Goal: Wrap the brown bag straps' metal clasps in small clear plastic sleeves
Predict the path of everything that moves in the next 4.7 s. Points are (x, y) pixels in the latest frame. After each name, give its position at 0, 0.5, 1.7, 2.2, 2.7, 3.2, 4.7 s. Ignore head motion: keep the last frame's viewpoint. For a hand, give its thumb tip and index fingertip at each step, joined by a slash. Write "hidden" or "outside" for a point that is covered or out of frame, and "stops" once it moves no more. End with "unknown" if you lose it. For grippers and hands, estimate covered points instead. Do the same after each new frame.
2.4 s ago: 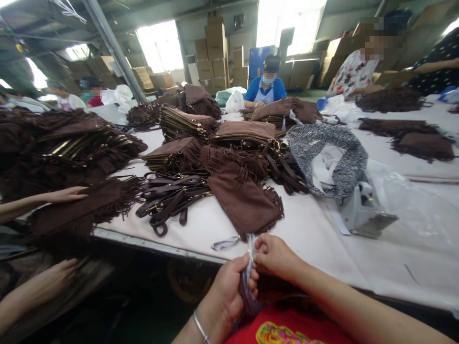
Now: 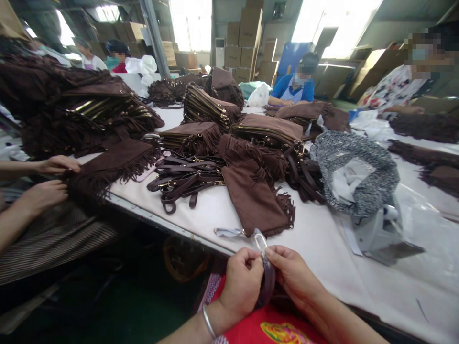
brown fringed pouch: (257, 201) (257, 201) (257, 201) (257, 201) (257, 201) (257, 201) (266, 201)
brown wrist strap with metal clasp: (268, 279) (270, 284) (265, 281) (266, 281) (269, 278) (274, 274) (334, 313)
small clear plastic sleeve: (260, 242) (258, 245) (258, 244) (258, 243) (260, 243) (266, 244) (290, 243)
left hand: (263, 257)/(264, 262) (259, 255)/(261, 259) (260, 253)/(261, 261) (257, 255)/(261, 262) (261, 274)/(266, 267) (267, 283)/(277, 275) (258, 200)/(258, 206)
right hand: (266, 251)/(267, 259) (261, 255)/(265, 264) (262, 254)/(263, 263) (262, 254)/(264, 264) (265, 254)/(267, 267) (271, 246)/(274, 261) (310, 252)/(306, 261)

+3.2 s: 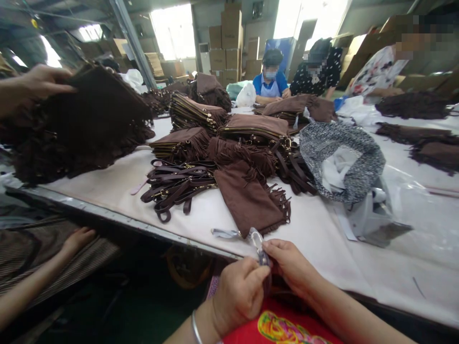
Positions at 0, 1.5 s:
brown wrist strap with metal clasp: (266, 269) (323, 301)
small clear plastic sleeve: (257, 242) (278, 238)
left hand: (260, 279)/(269, 270) (247, 199)/(248, 205)
right hand: (262, 243)/(267, 257) (297, 244)/(295, 253)

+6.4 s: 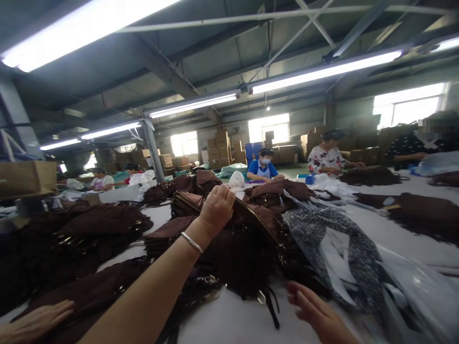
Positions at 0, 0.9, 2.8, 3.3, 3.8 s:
brown fringed pouch: (250, 229) (259, 329) hidden hidden (254, 317)
left hand: (232, 200)/(234, 196) outside unknown

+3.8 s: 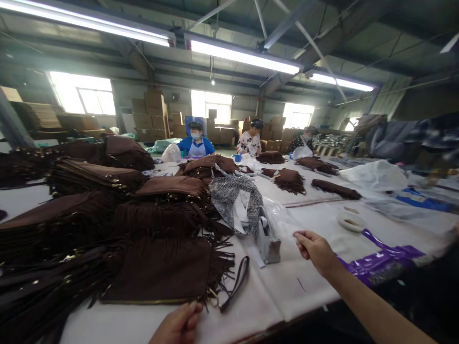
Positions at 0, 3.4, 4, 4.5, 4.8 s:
brown fringed pouch: (164, 271) hidden (181, 266) (170, 273) (161, 278)
small clear plastic sleeve: hidden hidden (214, 302) (215, 323) (217, 340)

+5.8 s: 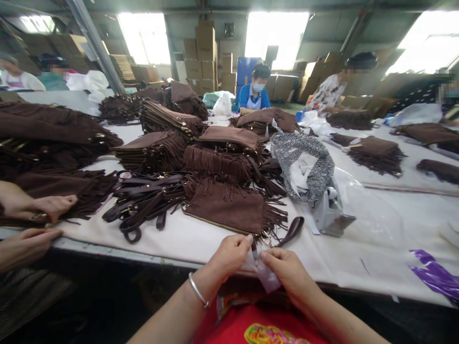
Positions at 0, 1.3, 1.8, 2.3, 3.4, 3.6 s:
small clear plastic sleeve: (265, 273) (253, 253) (255, 253) (253, 244) (252, 242) (250, 240)
right hand: (260, 253)/(261, 263) (257, 244)/(258, 253) (267, 249)/(260, 238) (262, 243)/(258, 246) (259, 242)/(255, 247) (256, 241)/(256, 247)

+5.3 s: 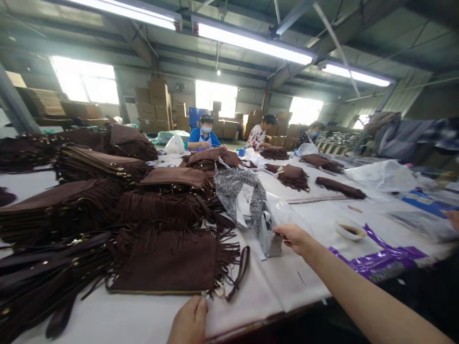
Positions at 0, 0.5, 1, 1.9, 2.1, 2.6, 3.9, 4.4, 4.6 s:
brown fringed pouch: (169, 262) (166, 262) (171, 266) (170, 267) (170, 269) (172, 268) (172, 274) (168, 279) (167, 278)
small clear plastic sleeve: (208, 298) (206, 301) (204, 305) (204, 308) (205, 309) (208, 319) (204, 320) stops
left hand: (201, 297)/(207, 314) (202, 298)/(208, 312) (202, 309)/(207, 318) (200, 320)/(207, 311) (199, 320)/(206, 322) (202, 309)/(203, 327) (202, 321)/outside (200, 320)/(201, 336) (202, 321)/(204, 338)

